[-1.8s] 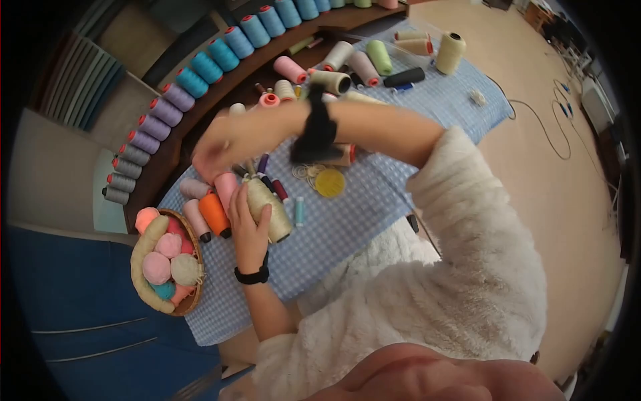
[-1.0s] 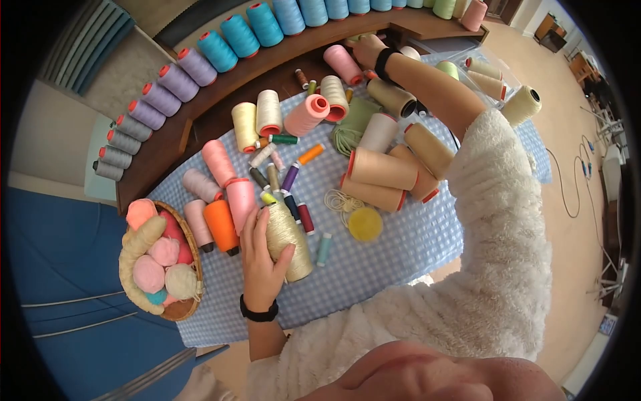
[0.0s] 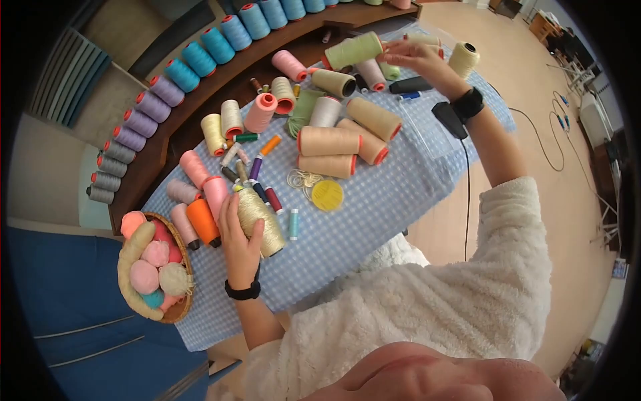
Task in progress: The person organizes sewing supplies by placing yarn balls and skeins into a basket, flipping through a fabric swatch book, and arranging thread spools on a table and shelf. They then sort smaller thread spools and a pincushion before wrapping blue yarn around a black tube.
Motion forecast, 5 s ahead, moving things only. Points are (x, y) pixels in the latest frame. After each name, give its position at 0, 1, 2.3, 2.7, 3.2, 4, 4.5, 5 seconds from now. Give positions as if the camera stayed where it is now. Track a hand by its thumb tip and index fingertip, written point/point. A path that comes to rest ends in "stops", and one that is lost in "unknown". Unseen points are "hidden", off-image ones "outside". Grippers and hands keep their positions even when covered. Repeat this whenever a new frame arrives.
light green thread cone: (353, 50) (378, 89) outside outside stops
right hand: (384, 60)/(378, 57) (387, 103)/(380, 83) (355, 1)/outside (353, 8)/outside (352, 7)/outside (345, 15)/(352, 7) (345, 14)/(350, 1) (349, 13)/(352, 2)

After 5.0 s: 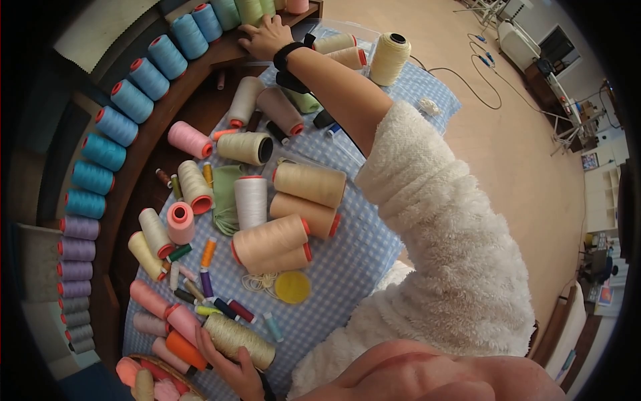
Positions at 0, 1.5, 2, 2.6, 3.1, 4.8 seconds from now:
light green thread cone: (302, 98) (302, 98) (302, 98) (297, 87) (264, 19) hidden
right hand: (238, 41)/(239, 26) (245, 39)/(248, 29) (246, 44)/(243, 35) (284, 92)/(294, 64) (270, 18)/outside (244, 35)/(251, 25)

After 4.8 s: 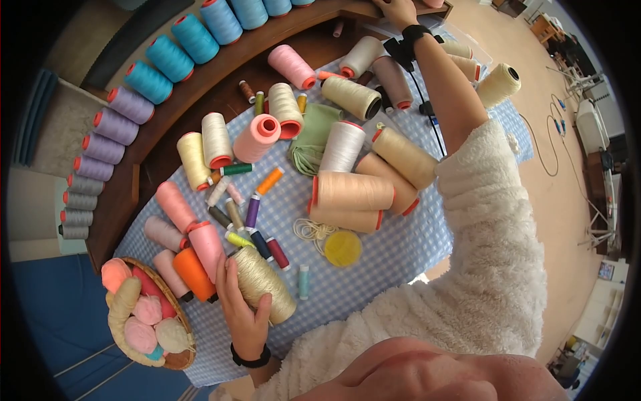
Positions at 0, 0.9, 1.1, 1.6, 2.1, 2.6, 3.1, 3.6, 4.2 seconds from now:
dusty pale pink thread cone: (393, 82) (413, 53) (419, 36) hidden hidden hidden hidden hidden hidden
pink thread cone: (292, 66) (292, 66) (292, 66) (292, 66) (292, 66) (289, 55) (388, 2) (391, 2) hidden
right hand: (375, 0)/outside (404, 66)/(416, 37) (418, 45)/(428, 21) outside (344, 18)/(352, 7) (305, 71)/(289, 61) outside outside (339, 99)/(343, 79)

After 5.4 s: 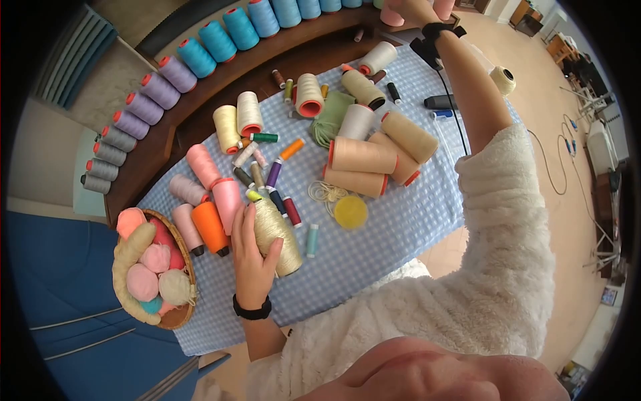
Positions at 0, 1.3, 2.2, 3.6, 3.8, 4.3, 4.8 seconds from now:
peach thread cone: (364, 156) (359, 155) hidden hidden hidden (366, 14) hidden
peach thread cone: (397, 160) (397, 160) (397, 160) (397, 160) (385, 151) (382, 103) hidden
right hand: outside (372, 171)/(358, 133) outside (394, 145)/(393, 134) (397, 161)/(390, 146) (391, 113)/(383, 78) (340, 7)/(351, 2)

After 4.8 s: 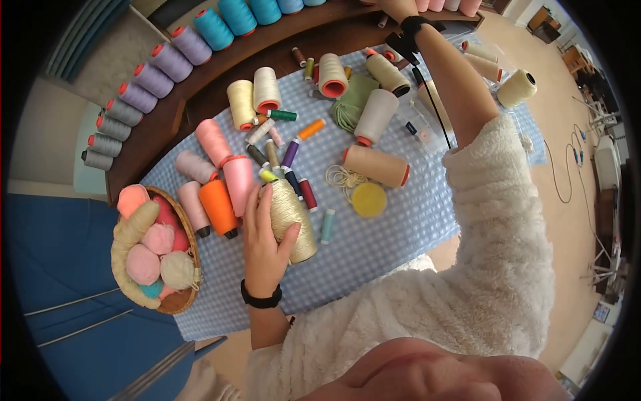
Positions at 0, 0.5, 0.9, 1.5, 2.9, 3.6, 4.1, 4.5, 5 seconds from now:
large beige thread cone: (433, 103) (433, 103) (443, 97) (403, 161) (412, 150) stops
right hand: outside (427, 82)/(433, 67) (435, 95)/(442, 75) (387, 154)/(389, 121) outside (413, 77)/(410, 64) (322, 183)/(313, 171) (335, 169)/(330, 165) (330, 173)/(325, 171)

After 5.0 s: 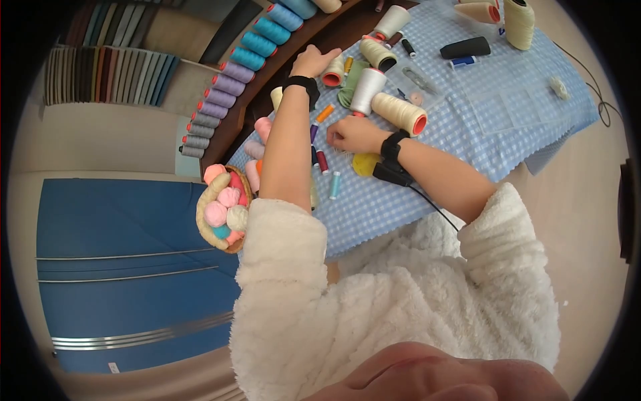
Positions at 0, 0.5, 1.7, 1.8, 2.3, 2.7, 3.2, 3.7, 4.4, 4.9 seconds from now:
large beige thread cone: (399, 113) (399, 113) (399, 113) (399, 113) (399, 113) (399, 113) (383, 92) (273, 44) stops
cream thread cone with red core: (333, 69) (313, 31) (304, 11) stops
cream thread cone with black core: (378, 54) (378, 54) (377, 57) (370, 53) (286, 27) (293, 22) (293, 22) (293, 22) hidden hidden
ivory thread cone with red core: (295, 89) (295, 89) (295, 89) (295, 89) (295, 89) (295, 89) (295, 89) (295, 89) (294, 89) (260, 57)
left hand: (341, 54)/(318, 55) (309, 30)/(314, 30) (382, 40)/(364, 49) (365, 35)/(361, 46) (292, 24)/(266, 22) (359, 41)/(354, 23) (371, 101)/(376, 73) (274, 41)/(268, 42) (302, 84)/(280, 76) (270, 55)/(249, 60)

